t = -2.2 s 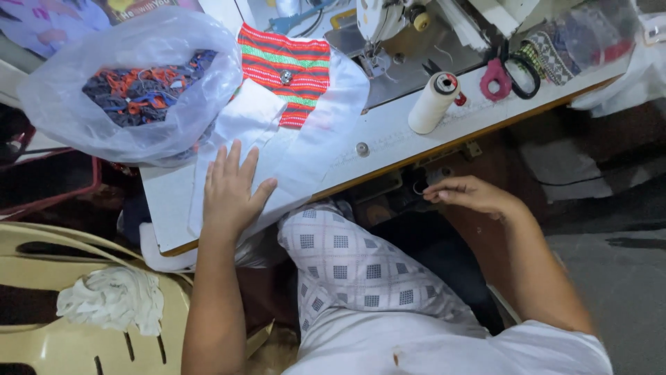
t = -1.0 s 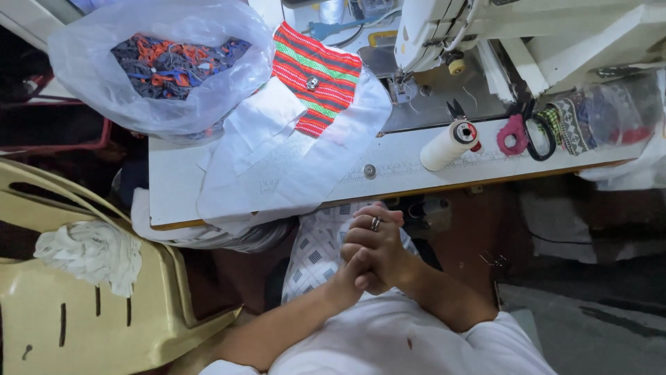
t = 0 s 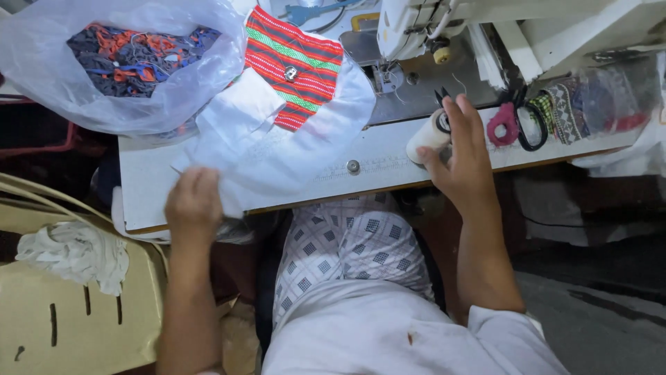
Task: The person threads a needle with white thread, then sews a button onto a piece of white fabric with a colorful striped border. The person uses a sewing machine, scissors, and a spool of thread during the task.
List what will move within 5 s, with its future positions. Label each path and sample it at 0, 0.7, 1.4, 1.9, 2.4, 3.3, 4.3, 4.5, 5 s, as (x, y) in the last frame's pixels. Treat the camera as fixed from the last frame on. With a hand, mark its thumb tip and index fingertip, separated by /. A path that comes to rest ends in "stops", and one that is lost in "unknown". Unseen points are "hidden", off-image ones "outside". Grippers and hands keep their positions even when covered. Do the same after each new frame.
white fabric piece: (283, 158) (251, 144) stops
left hand: (210, 179)/(215, 174) (309, 199)/(290, 128) (281, 137)/(298, 159) (260, 142)/(296, 128) (255, 136)/(300, 127) (251, 147)/(304, 121) (291, 158)/(309, 121) (300, 151)/(318, 131) (361, 172)/(355, 147)
right hand: (419, 144)/(448, 102) (351, 245)/(346, 169) (277, 211)/(283, 163) (275, 189)/(258, 146) (261, 144)/(281, 146) (259, 187)/(259, 163) (279, 176)/(273, 185) (290, 172)/(282, 189) (428, 123)/(449, 99)

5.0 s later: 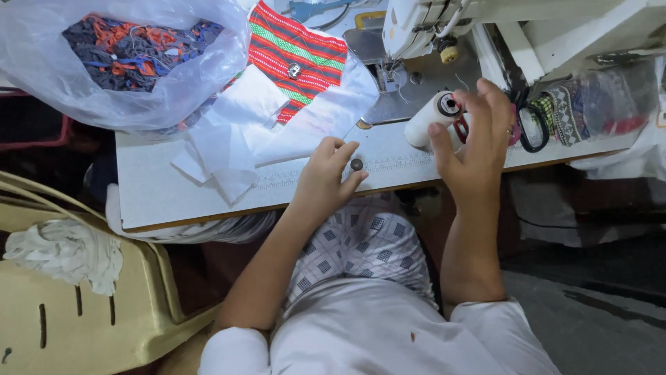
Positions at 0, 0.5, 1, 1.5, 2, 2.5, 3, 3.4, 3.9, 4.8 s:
small metal bobbin: (356, 164) (348, 164) (335, 196) (311, 217) (321, 131) (309, 84) (299, 58) (305, 70) (301, 64) (279, 91)
spool of white thread: (433, 120) (433, 113) (444, 112) (444, 110) (424, 97) stops
left hand: (363, 171)/(358, 146) (345, 169)/(346, 164) (329, 204)/(335, 189) (302, 223)/(312, 203) (324, 136)/(314, 120) (309, 87)/(307, 76) (305, 70)/(301, 51) (309, 81)/(307, 64) (303, 76)/(299, 63) (277, 97)/(283, 78)
right hand: (433, 123)/(454, 99) (434, 123)/(439, 85) (466, 123)/(445, 112) (451, 123)/(452, 103) (335, 153)/(323, 129) (328, 106)/(331, 110) (313, 82)/(313, 85) (319, 88)/(320, 91) (322, 95)/(315, 98) (391, 88)/(391, 99)

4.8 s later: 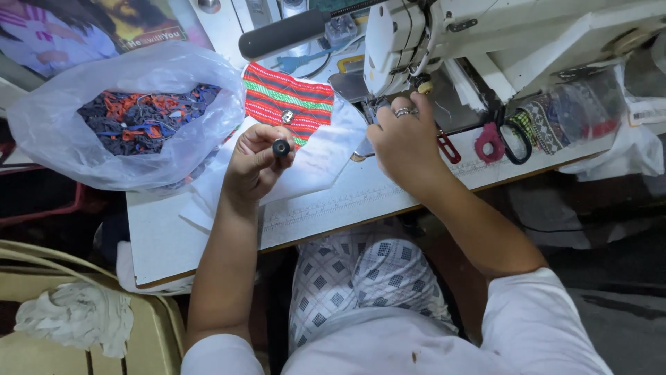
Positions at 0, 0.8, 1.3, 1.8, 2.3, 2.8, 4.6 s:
small metal bobbin: (281, 148) (292, 171) (303, 172) (303, 169) (298, 167) (301, 169) (309, 172)
left hand: (279, 151)/(282, 135) (285, 174)/(294, 162) (296, 174)/(303, 163) (296, 173)/(305, 160) (291, 170)/(301, 158) (295, 172)/(302, 157) (303, 175)/(309, 161)
right hand: (382, 131)/(383, 140) (546, 18)/(532, 36) outside unknown

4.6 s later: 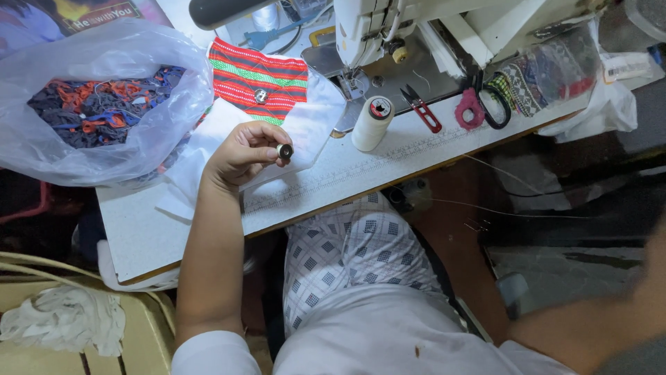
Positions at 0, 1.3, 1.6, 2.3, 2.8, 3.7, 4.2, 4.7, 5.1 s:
small metal bobbin: (285, 151) (288, 149) (289, 149) (288, 146) (287, 146) (290, 149) (288, 147) (288, 141) (285, 122)
spool of white thread: (373, 124) (373, 124) (373, 124) (373, 124) (373, 124) (373, 124) (373, 124) (363, 114) (357, 95)
left hand: (279, 154)/(284, 139) (283, 153)/(288, 141) (283, 153)/(288, 141) (283, 151)/(289, 135) (282, 150)/(287, 136) (285, 153)/(289, 142) (284, 152)/(290, 139) (285, 147)/(288, 131) (286, 125)/(281, 110)
right hand: (663, 218)/(650, 226) (478, 37)/(483, 43) unknown

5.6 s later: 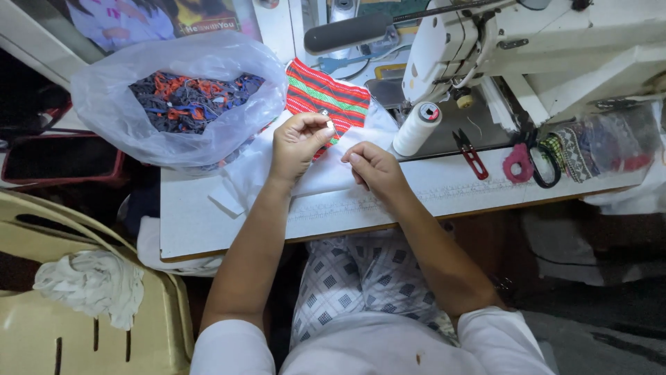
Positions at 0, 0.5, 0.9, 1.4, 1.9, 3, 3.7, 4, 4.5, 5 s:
small metal bobbin: (330, 125) (307, 189) (323, 237) (370, 232) (365, 228) (367, 239) (339, 231) (342, 236) (329, 219) (333, 219)
left hand: (334, 129)/(326, 116) (310, 189)/(303, 173) (323, 244)/(314, 229) (374, 237)/(364, 225) (367, 231)/(364, 221) (368, 242)/(366, 233) (341, 237)/(337, 228) (345, 241)/(343, 229) (330, 224)/(326, 214) (336, 226)/(330, 214)
right hand: (353, 154)/(344, 159) (442, 206)/(449, 190) (638, 228)/(634, 214) (391, 240)/(381, 200) (371, 200)/(361, 199) (365, 232)/(356, 232) (365, 256)/(364, 262) (358, 230)/(350, 229) (352, 244)/(338, 237) (351, 241)/(345, 239)

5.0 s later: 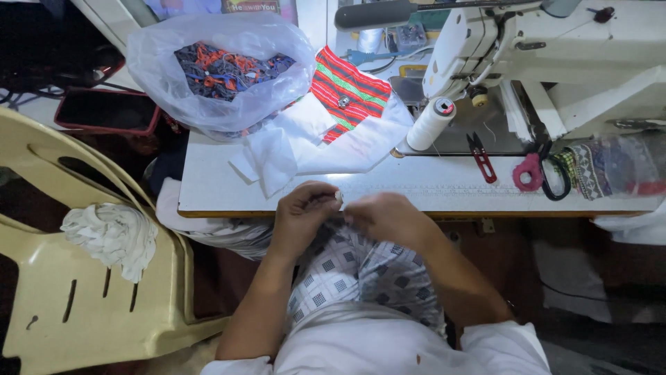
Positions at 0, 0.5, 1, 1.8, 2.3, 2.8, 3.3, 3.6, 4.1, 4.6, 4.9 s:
small metal bobbin: (338, 196) (343, 184) (348, 184) (361, 217) (360, 226) (356, 256) (343, 320) (344, 313) (361, 335) (372, 361) (363, 346)
left hand: (340, 203)/(336, 191) (343, 190)/(339, 177) (350, 191)/(348, 178) (360, 221)/(362, 211) (358, 232)/(360, 223) (355, 262)/(353, 251) (345, 330)/(341, 314) (344, 322)/(342, 308) (361, 344)/(359, 330) (372, 367)/(371, 354) (364, 354)/(362, 339)
right hand: (353, 222)/(348, 219) (355, 174)/(346, 169) (355, 167)/(341, 164) (369, 193)/(360, 193) (374, 231)/(368, 227) (369, 283)/(358, 275) (357, 320)/(347, 313) (358, 338)/(365, 333) (362, 332)/(358, 326) (376, 328)/(377, 329) (371, 334)/(370, 338)

